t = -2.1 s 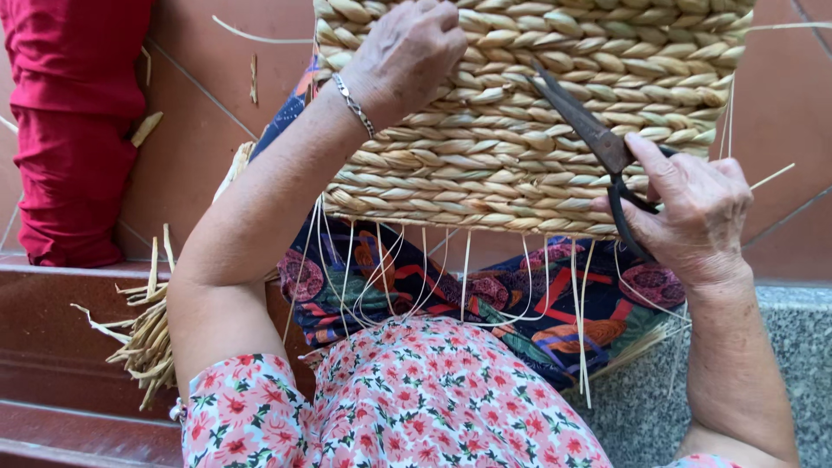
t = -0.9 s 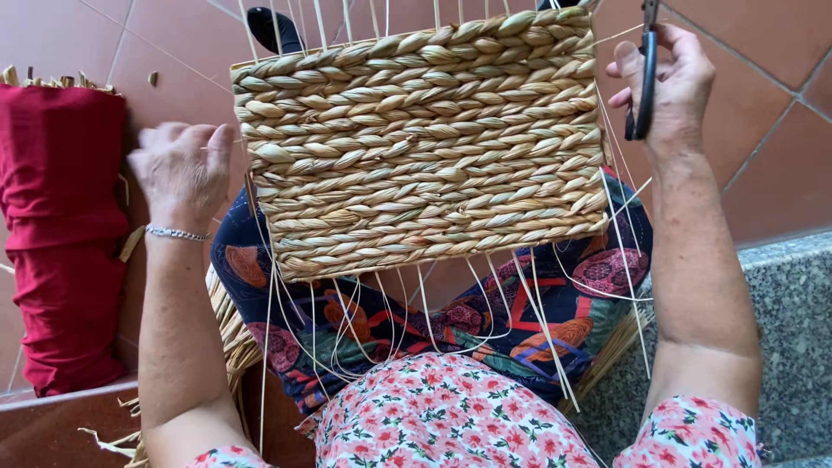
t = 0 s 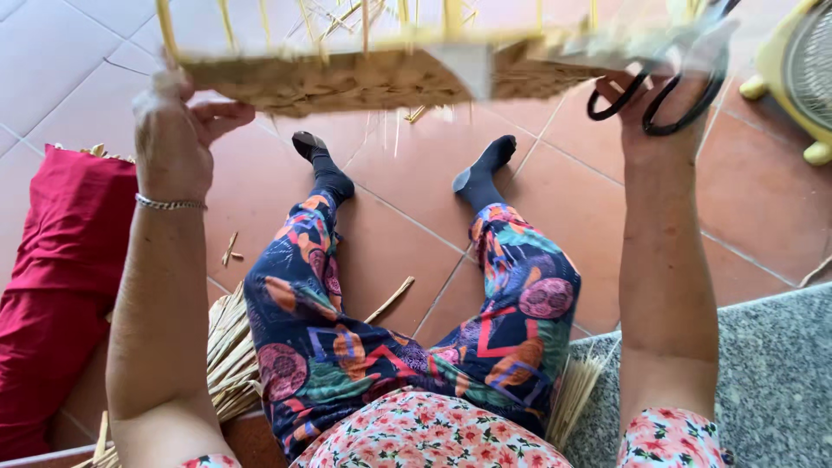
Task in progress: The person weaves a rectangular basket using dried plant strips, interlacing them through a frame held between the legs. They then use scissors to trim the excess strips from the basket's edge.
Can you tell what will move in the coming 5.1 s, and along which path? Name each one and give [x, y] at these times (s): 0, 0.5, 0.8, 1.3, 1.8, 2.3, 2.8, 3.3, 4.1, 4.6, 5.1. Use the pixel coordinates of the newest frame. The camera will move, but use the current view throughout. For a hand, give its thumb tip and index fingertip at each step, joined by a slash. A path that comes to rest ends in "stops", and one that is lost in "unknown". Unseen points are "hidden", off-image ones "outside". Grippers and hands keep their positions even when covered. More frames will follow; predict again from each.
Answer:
woven basket with yellow frame: [416, 72] [406, 173] [421, 191] [418, 226] stops
black-handled scissors: [676, 72] [580, 186] [581, 213] [717, 296] [571, 296] [558, 295] [564, 300] [529, 287] [527, 288] [538, 286] [527, 265]
left hand: [174, 59]/[214, 72] [281, 221]/[256, 196] [306, 233]/[287, 213] [162, 289]/[158, 278] [482, 263]/[485, 245] [487, 256]/[487, 253] [480, 274]/[482, 275] [405, 257]/[407, 256] [464, 251]/[459, 243] [460, 213]/[466, 206] [484, 221]/[485, 220]
right hand: [685, 32]/[666, 28] [561, 172]/[576, 150] [564, 201]/[578, 184] [667, 287]/[698, 271] [562, 324]/[582, 283] [566, 322]/[567, 281] [557, 329]/[570, 285] [535, 320]/[538, 272] [542, 318]/[533, 271] [527, 321]/[544, 272] [520, 303]/[539, 252]

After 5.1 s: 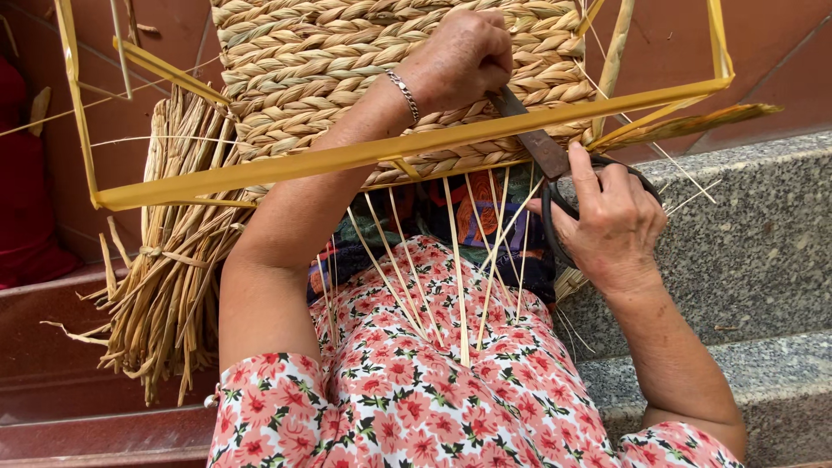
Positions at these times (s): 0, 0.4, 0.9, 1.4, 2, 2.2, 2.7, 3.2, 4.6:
black-handled scissors: [553, 161] [546, 157] [507, 152] [485, 131] [486, 132] [493, 138] [471, 169] [467, 169] [445, 204]
left hand: [497, 73]/[499, 73] [505, 43]/[499, 54] [403, 77]/[402, 73] [411, 72]/[400, 70] [416, 67]/[407, 72] [363, 39]/[366, 47] [364, 135]/[358, 128] [348, 117]/[348, 126] [358, 148]/[355, 144]
right hand: [532, 209]/[575, 146] [529, 202]/[566, 144] [504, 199]/[526, 132] [493, 177]/[504, 120] [473, 171]/[505, 119] [484, 184]/[508, 122] [481, 216]/[477, 149] [471, 208]/[472, 147] [453, 242]/[450, 185]

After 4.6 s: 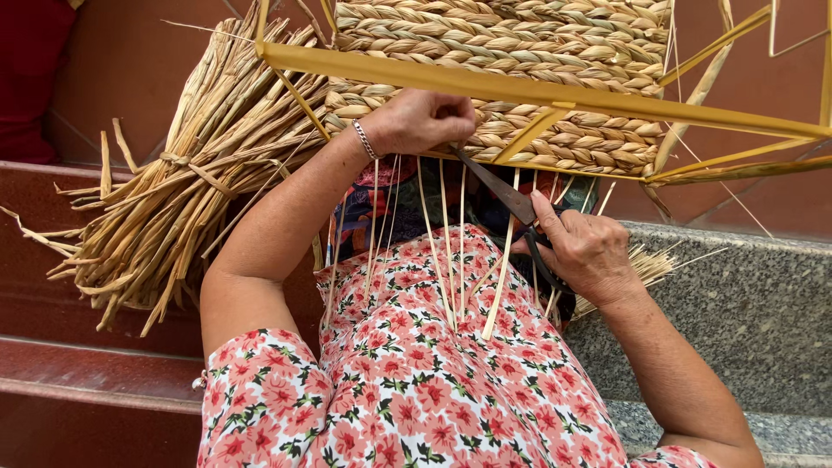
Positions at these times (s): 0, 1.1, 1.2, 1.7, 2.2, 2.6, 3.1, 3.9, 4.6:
black-handled scissors: [524, 211] [506, 188] [501, 186] [499, 188] [492, 185] [486, 184] [487, 183] [477, 183] [523, 214]
left hand: [471, 130]/[465, 127] [452, 119]/[447, 115] [454, 118]/[450, 114] [455, 107]/[451, 102] [449, 98]/[444, 93] [452, 119]/[450, 115] [453, 121]/[453, 116] [449, 122]/[445, 122] [407, 123]/[406, 127]
right hand: [516, 247]/[537, 194] [493, 234]/[520, 172] [487, 230]/[513, 169] [488, 224]/[517, 171] [479, 221]/[507, 169] [471, 221]/[502, 165] [470, 230]/[502, 164] [462, 224]/[495, 167] [541, 231]/[510, 213]

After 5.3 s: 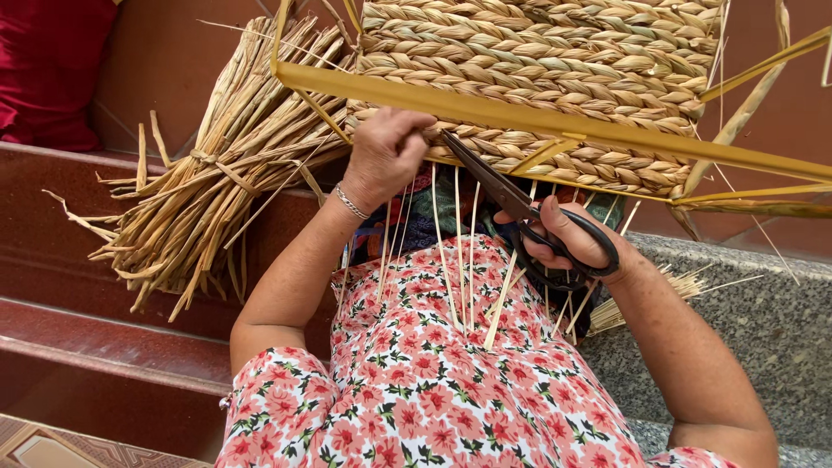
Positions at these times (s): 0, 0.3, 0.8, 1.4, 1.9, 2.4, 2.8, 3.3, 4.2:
black-handled scissors: [520, 211] [521, 209] [531, 208] [528, 207] [521, 203] [541, 233] [659, 228] [557, 156] [573, 148]
left hand: [415, 128]/[428, 117] [434, 145]/[437, 126] [436, 128]/[433, 128] [433, 136]/[428, 131] [435, 138]/[432, 132] [408, 124]/[411, 125] [445, 107]/[445, 98] [454, 92]/[448, 87] [313, 166]/[313, 169]
right hand: [551, 199]/[499, 222] [552, 205]/[501, 224] [563, 200]/[509, 224] [568, 194]/[504, 225] [545, 188]/[497, 221] [552, 263]/[527, 236] [634, 274]/[660, 202] [553, 200]/[583, 150] [557, 182]/[590, 145]

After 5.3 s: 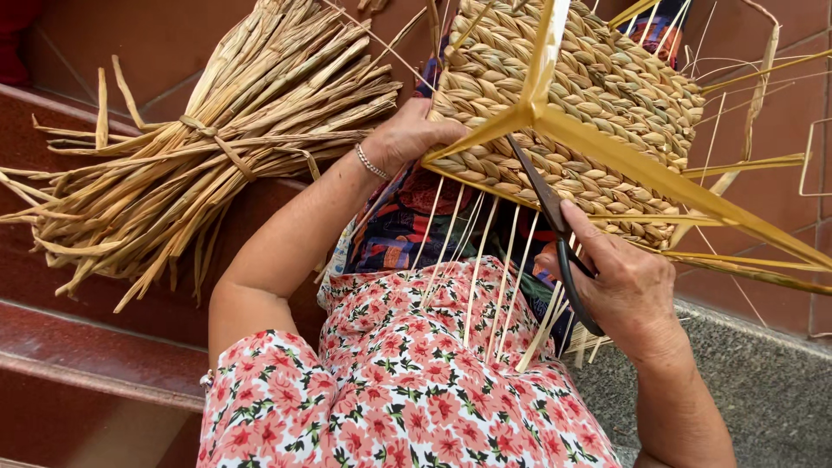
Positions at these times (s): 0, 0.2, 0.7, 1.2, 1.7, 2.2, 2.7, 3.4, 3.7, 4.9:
woven basket with yellow frame: [566, 117] [561, 114] [563, 115] [566, 113] [566, 113] [564, 114] [563, 115] [563, 116] [563, 120] [548, 136]
black-handled scissors: [556, 218] [551, 217] [548, 217] [541, 209] [523, 207] [539, 213] [526, 207] [535, 209] [538, 217] [674, 339]
left hand: [469, 139]/[468, 131] [459, 131]/[462, 108] [459, 138]/[460, 109] [460, 133]/[458, 104] [458, 136]/[463, 103] [459, 130]/[464, 104] [459, 130]/[457, 105] [457, 133]/[450, 105] [457, 135]/[456, 117] [407, 107]/[392, 131]
right hand: [542, 263]/[566, 204] [543, 266]/[563, 208] [546, 264]/[554, 208] [534, 252]/[546, 199] [526, 243]/[536, 198] [522, 255]/[544, 202] [506, 248]/[530, 196] [514, 248]/[535, 198] [505, 254]/[528, 202] [602, 337]/[644, 303]

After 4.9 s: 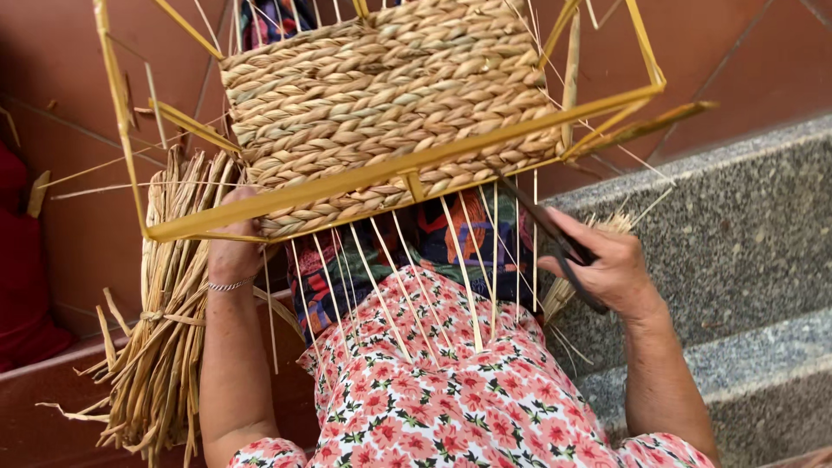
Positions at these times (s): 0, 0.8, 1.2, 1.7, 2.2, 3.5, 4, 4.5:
woven basket with yellow frame: [393, 114] [434, 128] [423, 124] [428, 127] [414, 109] stops
black-handled scissors: [556, 237] [675, 223] [770, 269] stops
left hand: [250, 188]/[254, 212] [266, 212]/[266, 211] [505, 155]/[509, 108] [530, 119]/[531, 93] [571, 117]/[556, 116] [596, 92]/[570, 88] [545, 134]/[559, 95] [562, 92]/[551, 92]
right hand: [542, 262]/[558, 204] [645, 233]/[656, 219] [536, 197]/[535, 189] [546, 163]/[531, 154] [533, 188]/[519, 190] [508, 233]/[508, 222] [520, 153]/[527, 149] [499, 232]/[494, 230]

